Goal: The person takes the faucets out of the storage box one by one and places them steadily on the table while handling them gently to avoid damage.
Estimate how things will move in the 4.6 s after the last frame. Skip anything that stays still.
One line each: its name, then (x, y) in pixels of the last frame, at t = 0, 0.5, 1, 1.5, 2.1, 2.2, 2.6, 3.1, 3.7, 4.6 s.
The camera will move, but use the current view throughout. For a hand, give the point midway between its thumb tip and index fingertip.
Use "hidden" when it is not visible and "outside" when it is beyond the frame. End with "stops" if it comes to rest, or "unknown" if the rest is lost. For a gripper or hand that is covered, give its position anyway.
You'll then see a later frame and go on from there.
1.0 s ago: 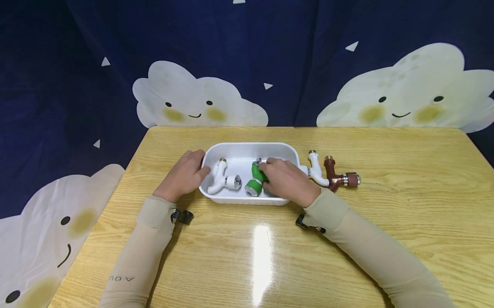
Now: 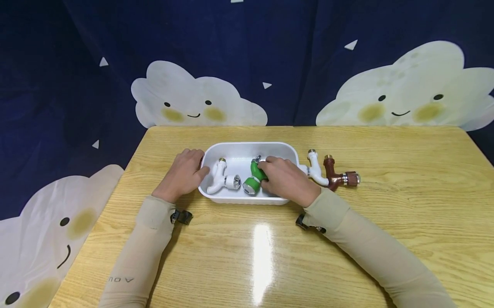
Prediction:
green faucet: (258, 175) (257, 173) (255, 171) (258, 167) (256, 169) (257, 170) (262, 171) (268, 169) (269, 169) (282, 161)
right hand: (264, 178) (262, 174) (260, 170) (264, 167) (262, 170) (263, 171) (269, 171) (274, 169) (275, 169) (288, 161)

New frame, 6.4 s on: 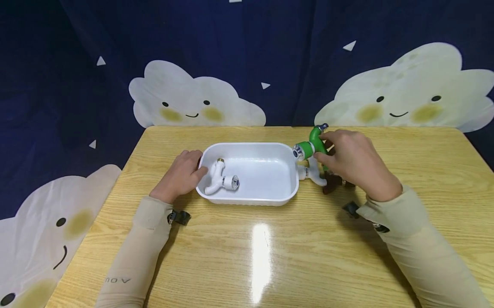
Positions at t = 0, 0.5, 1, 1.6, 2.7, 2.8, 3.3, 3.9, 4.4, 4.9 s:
green faucet: (316, 145) (324, 141) (331, 138) (336, 138) (337, 142) (337, 142) (337, 145) stops
right hand: (319, 151) (328, 146) (332, 143) (336, 144) (338, 148) (337, 149) (339, 152) (338, 154) stops

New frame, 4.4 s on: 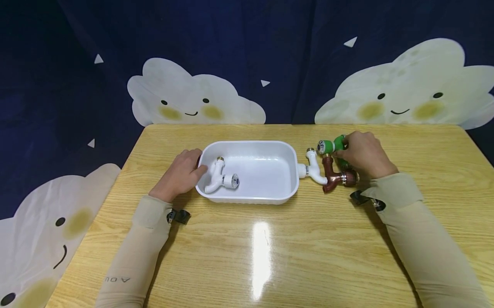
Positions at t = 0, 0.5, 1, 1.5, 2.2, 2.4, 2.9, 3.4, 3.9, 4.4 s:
right hand: (340, 154) (340, 155) (339, 157) (339, 156) (340, 151) (339, 148) (336, 144) (334, 142) (331, 143) unknown

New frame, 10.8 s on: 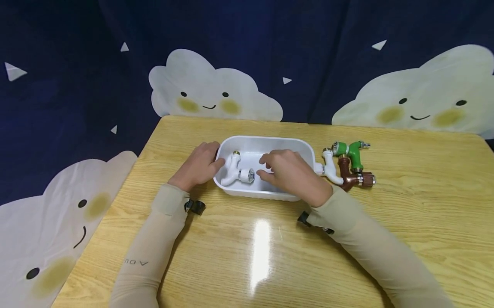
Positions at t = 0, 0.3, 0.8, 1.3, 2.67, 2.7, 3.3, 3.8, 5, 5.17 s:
white faucet: (234, 172) (234, 172) (234, 172) (234, 172) (235, 172) (235, 172) (236, 174) (239, 175) (244, 175) (244, 176)
right hand: (262, 169) (255, 170) (249, 171) (244, 171) (241, 177) (241, 177) (244, 178) (246, 179) (252, 177) (254, 179)

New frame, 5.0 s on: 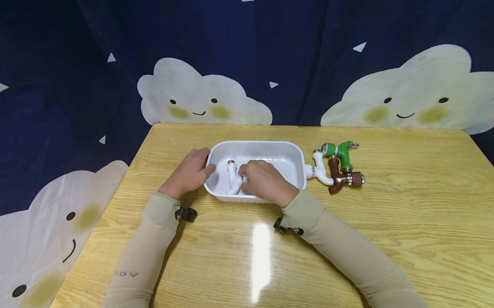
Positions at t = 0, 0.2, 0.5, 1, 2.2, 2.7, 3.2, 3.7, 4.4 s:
white faucet: (235, 180) (235, 180) (238, 180) (241, 180) (246, 181) stops
right hand: (243, 181) (244, 183) (252, 184) (253, 185) (257, 188) stops

